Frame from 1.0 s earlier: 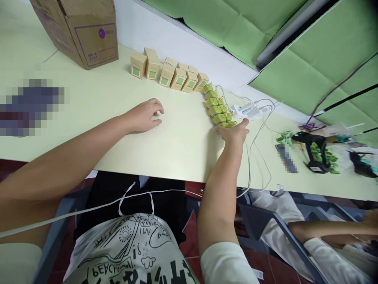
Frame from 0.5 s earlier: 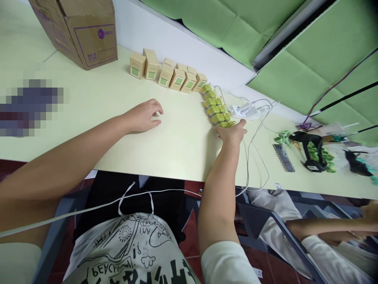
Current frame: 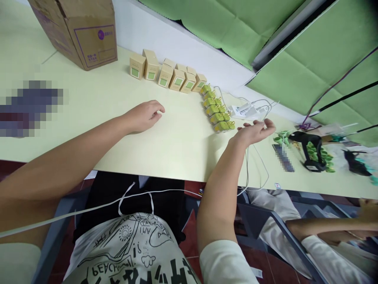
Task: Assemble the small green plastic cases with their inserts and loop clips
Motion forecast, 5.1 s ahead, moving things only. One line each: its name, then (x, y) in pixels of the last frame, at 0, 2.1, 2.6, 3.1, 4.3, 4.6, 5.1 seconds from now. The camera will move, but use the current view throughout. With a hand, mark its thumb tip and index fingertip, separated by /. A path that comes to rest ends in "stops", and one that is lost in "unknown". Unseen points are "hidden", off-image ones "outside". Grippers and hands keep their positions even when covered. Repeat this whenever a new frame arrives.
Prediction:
green-lidded clear case with loop: hidden hidden (171, 104) (115, 74) (111, 71) stops
green-lidded clear case with loop: hidden hidden (177, 114) (129, 86) (125, 76) stops
green case lid with loop: hidden hidden hidden hidden hidden (211, 108) (170, 109)
clear plastic case base: hidden hidden hidden hidden hidden (208, 112) (164, 114)
right hand: (260, 126)/(259, 114) (221, 116)/(216, 118) (171, 96)/(174, 101) (112, 64)/(117, 68) (215, 97)/(216, 98) (216, 107)/(215, 111) (173, 101)/(176, 108)

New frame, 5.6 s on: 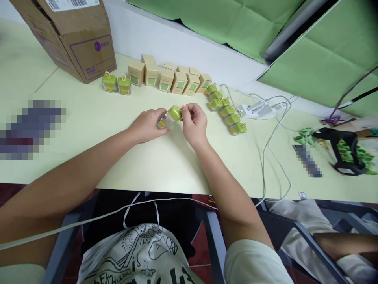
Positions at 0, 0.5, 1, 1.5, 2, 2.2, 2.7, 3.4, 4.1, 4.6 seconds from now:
green case lid with loop: (174, 114) (189, 112) (188, 117) (184, 117) (183, 120) (184, 119) (179, 121) stops
pale pink insert: (169, 118) (183, 115) (187, 119) (178, 121) (177, 124) stops
clear plastic case base: (162, 122) (153, 109) (151, 107) (148, 105) stops
left hand: (167, 129)/(167, 119) (155, 119)/(153, 100) (165, 123)/(169, 105) (165, 125)/(171, 114) (166, 125)/(172, 116) (166, 125)/(172, 117) (165, 127)/(171, 118) (165, 127)/(171, 119) stops
right hand: (180, 101)/(182, 112) (188, 109)/(186, 109) (187, 96)/(186, 110) (172, 112)/(177, 112) (171, 115)/(174, 120) (176, 111)/(175, 116) (179, 112)/(179, 115) (207, 115)/(220, 102) (206, 113)/(212, 101) (213, 105)/(211, 96)

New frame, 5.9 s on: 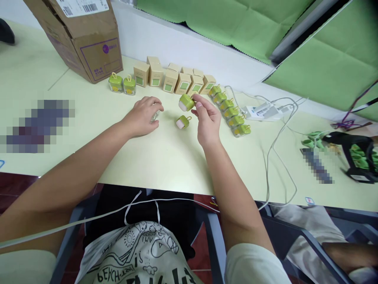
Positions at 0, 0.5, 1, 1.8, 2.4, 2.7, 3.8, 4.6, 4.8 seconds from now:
green lid with white insert: (186, 103) (185, 108) (173, 117) (168, 120) stops
clear plastic case base: (155, 115) (152, 115) (142, 111) stops
left hand: (155, 121)/(163, 114) (151, 117)/(160, 110) (169, 125)/(178, 112) (167, 120)/(172, 118) (161, 111)/(166, 113) (160, 110)/(165, 113) (159, 122)/(176, 121) (164, 124)/(172, 119) (167, 127)/(169, 121)
right hand: (196, 99)/(187, 95) (181, 107)/(184, 101) (172, 109)/(171, 111) (169, 117)/(166, 121) (175, 125)/(181, 118) (179, 120)/(183, 115) (184, 128)/(188, 119) (183, 130)/(183, 117) (184, 129)/(184, 115)

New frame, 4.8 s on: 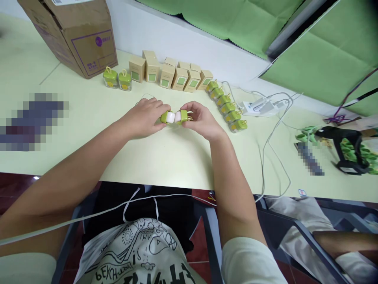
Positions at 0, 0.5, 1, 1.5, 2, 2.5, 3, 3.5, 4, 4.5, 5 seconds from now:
pale pink insert: (178, 117) (178, 117) (174, 119) (174, 120) (176, 118) (177, 115) (174, 109) (174, 112) (173, 113) (171, 111) (169, 113)
left hand: (164, 123)/(166, 117) (163, 122)/(163, 117) (163, 123)/(162, 119) (162, 123)/(162, 118) (162, 122)/(162, 118) (165, 121)/(168, 109) (182, 108)/(176, 110) (185, 118)/(175, 112) (184, 116)/(174, 114) (181, 115)/(171, 112) (173, 117)/(170, 112)
right hand: (181, 125)/(182, 111) (183, 126)/(183, 112) (179, 127)/(179, 114) (180, 128)/(178, 114) (181, 127)/(181, 114) (180, 125)/(183, 109) (165, 119)/(174, 103) (168, 122)/(169, 108) (163, 125)/(168, 108) (164, 126)/(167, 109) (163, 126)/(167, 112)

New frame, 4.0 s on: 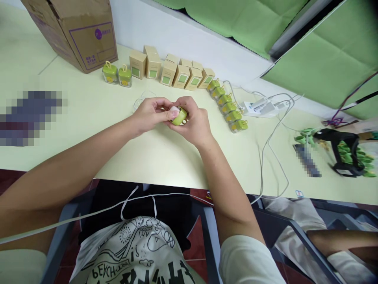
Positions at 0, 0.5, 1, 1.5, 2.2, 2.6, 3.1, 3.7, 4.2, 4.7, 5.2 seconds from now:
green case lid with loop: (180, 117) (179, 114) (178, 115) (177, 114) (188, 110) (186, 113) (182, 116) stops
green lid with white insert: (166, 117) (166, 117) (166, 117) (166, 117) (166, 117) (166, 117) (166, 117) (166, 117) (166, 116) (204, 95) (199, 100)
pale pink insert: (174, 111) (172, 109) (170, 111) (171, 111) (160, 92) (170, 118) (169, 125) (162, 98) (157, 96) (168, 114) (165, 118)
left hand: (186, 115)/(175, 113) (182, 113)/(172, 110) (174, 115)/(171, 109) (174, 112)/(174, 108) (170, 92)/(163, 86) (172, 125)/(176, 117) (169, 131)/(176, 125) (164, 106)/(166, 95) (161, 102)/(161, 92) (164, 115)/(169, 113) (159, 120)/(167, 118)
right hand: (163, 123)/(168, 106) (164, 124)/(168, 107) (164, 124)/(168, 109) (163, 123)/(170, 106) (178, 114)/(184, 106) (178, 118)/(182, 109) (207, 99)/(197, 105) (192, 102)/(191, 102) (166, 122)/(163, 108) (208, 84)/(210, 94) (207, 83)/(196, 95)

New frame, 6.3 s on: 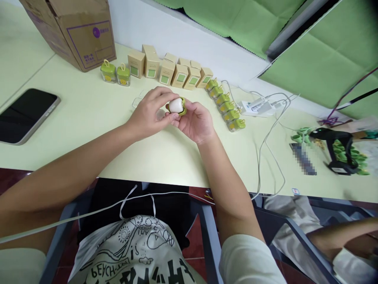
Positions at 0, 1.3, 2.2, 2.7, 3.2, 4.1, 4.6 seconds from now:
green lid with white insert: (177, 106) (172, 111) (180, 106) (186, 105) (189, 103) stops
left hand: (173, 114)/(180, 101) (174, 120)/(179, 107) (60, 87)/(28, 58) (56, 114)/(16, 96) unknown
right hand: (181, 95)/(172, 102) (170, 106)/(168, 108) (178, 101)/(177, 98) (180, 99)/(181, 97) (184, 95)/(183, 95) stops

